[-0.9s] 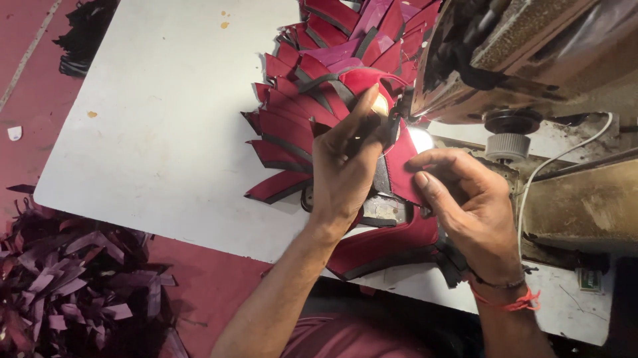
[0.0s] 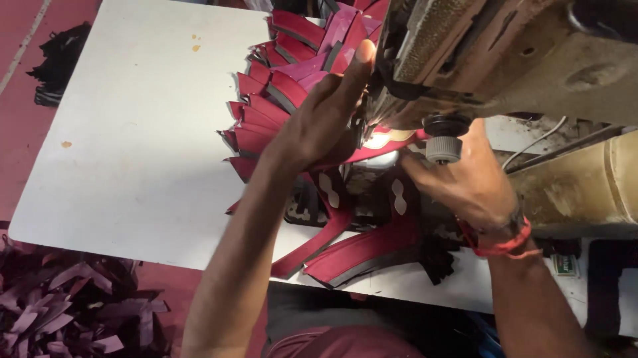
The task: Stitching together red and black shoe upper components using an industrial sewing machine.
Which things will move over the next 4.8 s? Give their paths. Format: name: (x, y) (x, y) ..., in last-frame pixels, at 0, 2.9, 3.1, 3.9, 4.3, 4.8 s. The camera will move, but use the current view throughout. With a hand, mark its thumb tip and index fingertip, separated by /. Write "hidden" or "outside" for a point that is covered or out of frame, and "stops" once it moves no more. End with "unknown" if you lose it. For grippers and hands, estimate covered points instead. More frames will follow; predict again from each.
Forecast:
red and black shoe upper with beige patch: (377, 145) (342, 107) (333, 130) (318, 131) (241, 128) (241, 128)
red and black shoe upper with beige patch: (394, 237) (394, 237) (394, 237) (398, 222) (362, 232) (346, 205)
left hand: (356, 64)/(352, 106) (330, 120)/(342, 97) (337, 170)/(323, 127) (330, 160)/(308, 112) (358, 257)/(343, 230) (341, 174)/(341, 151)

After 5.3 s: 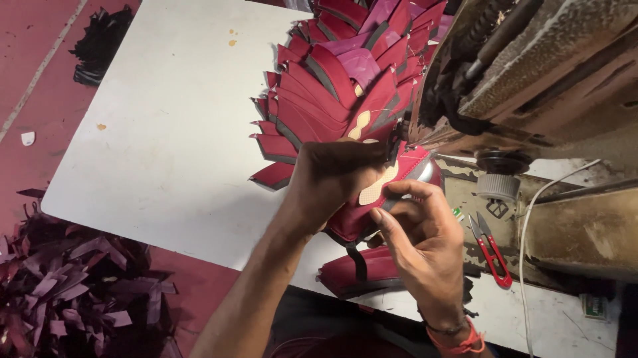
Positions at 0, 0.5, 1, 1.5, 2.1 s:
red and black shoe upper with beige patch: (367, 204) (350, 196) (347, 189) (360, 199) (386, 200)
left hand: (378, 171)/(388, 151) (370, 169)/(380, 151) (342, 180)/(356, 153) (351, 189)/(359, 164) (380, 191)/(371, 167)
right hand: (377, 218)/(388, 189) (340, 221)/(357, 188) (334, 212)/(347, 184) (353, 224)/(364, 191) (403, 234)/(404, 200)

